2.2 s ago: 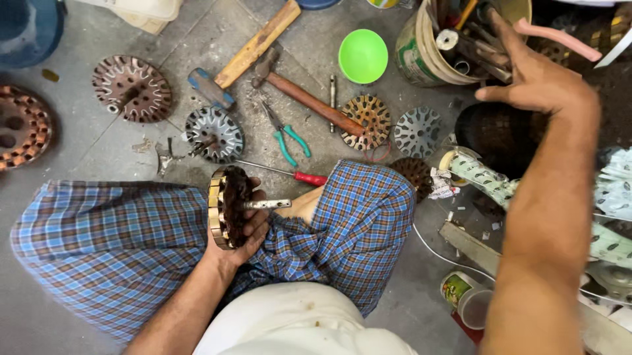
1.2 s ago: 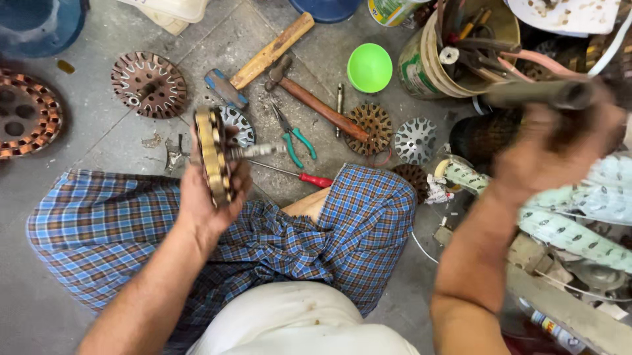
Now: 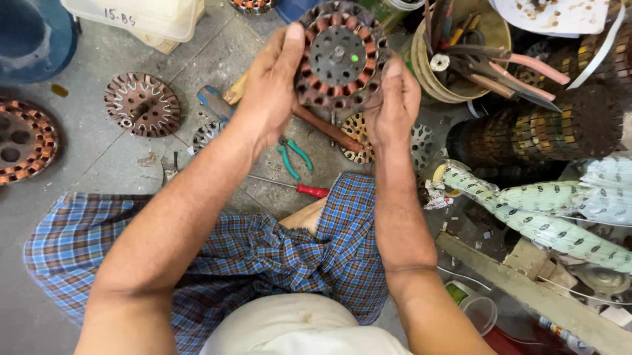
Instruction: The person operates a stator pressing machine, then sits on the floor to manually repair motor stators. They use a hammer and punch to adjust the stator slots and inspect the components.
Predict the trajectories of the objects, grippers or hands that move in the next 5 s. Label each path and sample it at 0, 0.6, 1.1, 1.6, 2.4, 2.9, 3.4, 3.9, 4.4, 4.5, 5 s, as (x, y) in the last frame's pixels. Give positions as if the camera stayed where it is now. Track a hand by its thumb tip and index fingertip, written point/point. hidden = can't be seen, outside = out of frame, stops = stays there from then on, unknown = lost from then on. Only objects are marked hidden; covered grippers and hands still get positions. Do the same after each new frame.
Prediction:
copper-wound motor stator: (339, 55) (321, 66) (317, 84) (316, 82) (316, 82) (317, 83) (318, 89) (319, 83) (335, 95) (336, 95) (308, 71)
blue-headed club hammer: (237, 89) (237, 89) (237, 89) (243, 80) (287, 148) (454, 122) (381, 90) (447, 221) (386, 311) (381, 309) (372, 310)
left hand: (293, 31)/(314, 30) (290, 49)/(300, 42) (280, 57)/(282, 48) (237, 104)/(226, 93) (268, 110)/(273, 95) (320, 142)/(284, 42) (319, 129)/(288, 52) (328, 128)/(293, 40) (316, 104)/(315, 73) (315, 105)/(313, 81) (230, 93)/(297, 66)
right hand: (392, 70)/(368, 61) (364, 67)/(346, 67) (357, 81)/(343, 80) (326, 151)/(327, 150) (332, 203)/(346, 162) (416, 175)/(427, 153) (374, 133)/(390, 115) (430, 246)/(430, 241) (377, 312)/(378, 314) (368, 314)/(371, 309) (412, 225)/(428, 207)

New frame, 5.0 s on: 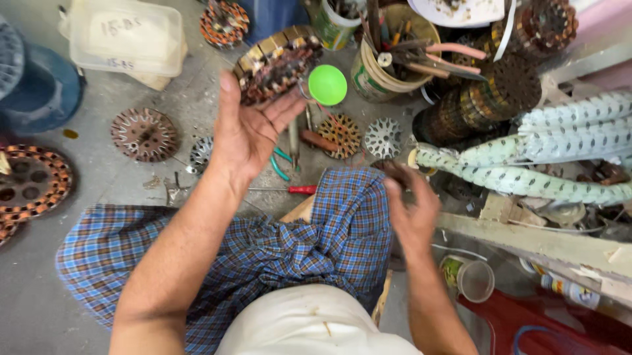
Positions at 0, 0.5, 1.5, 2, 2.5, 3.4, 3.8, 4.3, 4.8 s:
copper-wound motor stator: (278, 66) (230, 112) (308, 136) hidden hidden hidden hidden hidden hidden
rusty brown slotted stator core: (515, 82) (515, 82) (515, 82) (515, 82) (515, 82) (515, 82) (523, 69) (512, 72) (533, 98)
left hand: (223, 82)/(270, 66) (163, 125)/(242, 105) (264, 143)/(308, 144) (237, 120)/(248, 116) (241, 125)/(250, 120) (248, 127)/(255, 124) (256, 126)/(261, 124) (262, 127)/(266, 125) (268, 125)/(270, 122)
right hand: (388, 185)/(399, 168) (287, 169)/(289, 158) (292, 178)/(343, 98) unknown

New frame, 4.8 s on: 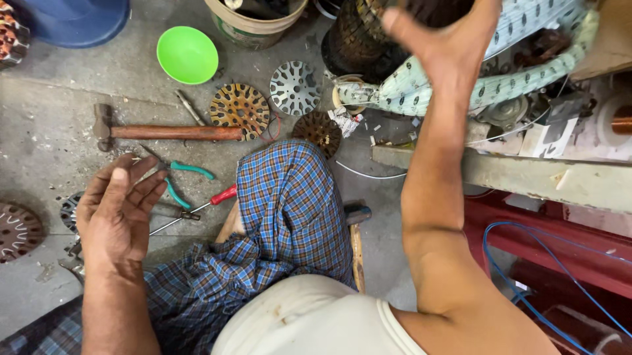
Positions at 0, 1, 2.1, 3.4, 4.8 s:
rusty brown slotted stator core: (434, 8) (299, 71) hidden hidden hidden
rusty brown slotted stator core: hidden outside (315, 77) (303, 61) hidden
rusty brown slotted stator core: hidden hidden outside (319, 84) hidden
grey-brown slotted stator core: hidden hidden hidden outside (309, 112)
left hand: (121, 172)/(129, 160) (130, 172)/(138, 159) (132, 176)/(139, 163) (133, 175)/(142, 163) (176, 200)/(180, 174)
right hand: (384, 44)/outside (308, 101)/(314, 67) (304, 116)/(335, 49) (310, 121)/(334, 57) (356, 124)/(324, 66)

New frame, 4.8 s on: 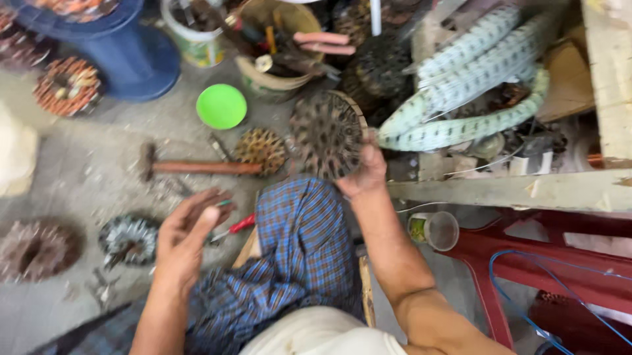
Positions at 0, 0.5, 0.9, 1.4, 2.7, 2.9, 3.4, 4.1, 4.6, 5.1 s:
grey-brown slotted stator core: (328, 134) (222, 206) (195, 213) (189, 212) (137, 263) (169, 253) (297, 144) (320, 115) stops
black slotted stator core: (383, 63) (383, 63) (383, 63) (383, 63) (383, 63) (383, 63) (383, 63) (380, 59) (371, 88) (225, 205)
left hand: (212, 212)/(215, 192) (191, 241)/(189, 223) (158, 241)/(152, 222) (142, 236)/(145, 215) (85, 259)/(92, 222) (140, 244)/(141, 217) (184, 221)/(189, 207) (195, 214)/(198, 207) (210, 213)/(211, 200) (200, 233)/(203, 212)
right hand: (365, 143)/(338, 103) (263, 178)/(238, 168) (221, 211)/(216, 182) (226, 219)/(221, 181) (177, 308)/(156, 293) (185, 312)/(152, 251) (286, 174)/(303, 134) (358, 78)/(400, 37) (355, 112)/(383, 66) (267, 168)/(235, 164)

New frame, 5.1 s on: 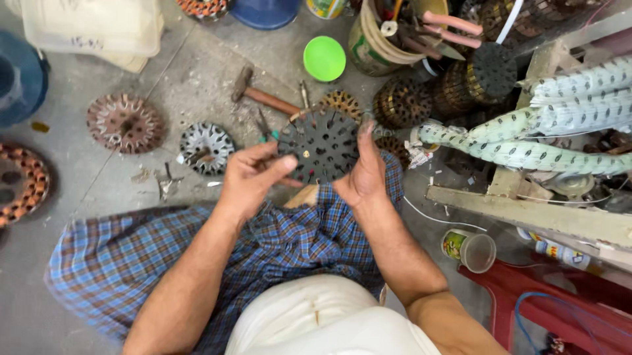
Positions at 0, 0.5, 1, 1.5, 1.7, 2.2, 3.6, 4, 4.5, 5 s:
short steel pipe: hidden hidden hidden hidden hidden hidden (250, 166) (243, 180) stops
blue-headed club hammer: (383, 294) hidden hidden hidden hidden hidden hidden hidden hidden (389, 275)
ball-peen hammer with reddish handle: (275, 103) (275, 103) (275, 103) (275, 103) (275, 103) (275, 103) (275, 103) (275, 105) (270, 136) (269, 138)
black slotted stator core: (319, 146) (298, 154) (254, 164) (242, 160) (240, 155) (232, 158) (123, 96) (147, 95) (182, 95) (199, 101)
left hand: (290, 162)/(295, 146) (273, 164)/(269, 142) (220, 152)/(265, 130) (217, 151)/(256, 133) (218, 151)/(250, 127) (195, 151)/(224, 104) (123, 104)/(104, 104) (140, 103)/(133, 99) (168, 108)/(159, 101) (172, 100)/(170, 105)
right hand: (372, 125)/(339, 113) (319, 158)/(329, 139) (290, 186)/(277, 170) (255, 183)/(251, 158) (249, 179)/(251, 169) (352, 122)/(348, 122) (262, 185)/(259, 166) (279, 130)/(278, 105) (296, 149)/(289, 128) (386, 280)/(396, 269)

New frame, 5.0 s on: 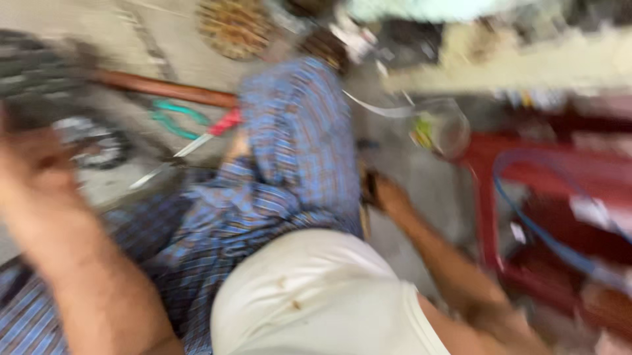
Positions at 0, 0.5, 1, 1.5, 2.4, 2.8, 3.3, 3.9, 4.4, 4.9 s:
blue-headed club hammer: (366, 187) (394, 152) (150, 20) outside outside outside outside outside outside outside
black slotted stator core: (35, 79) (22, 29) (11, 19) (8, 27) outside (4, 23) (4, 17) (1, 14) (9, 21) (8, 24)
left hand: outside outside (66, 54)/outside (65, 62)/outside (59, 58)/outside (62, 57)/outside (70, 66)/outside outside (38, 61)/outside (51, 67)/outside
right hand: (365, 193)/(372, 178) (385, 166)/(391, 154) (178, 49)/outside (37, 24)/outside (31, 33)/outside (14, 26)/outside (110, 14)/outside outside (38, 21)/outside (35, 26)/outside

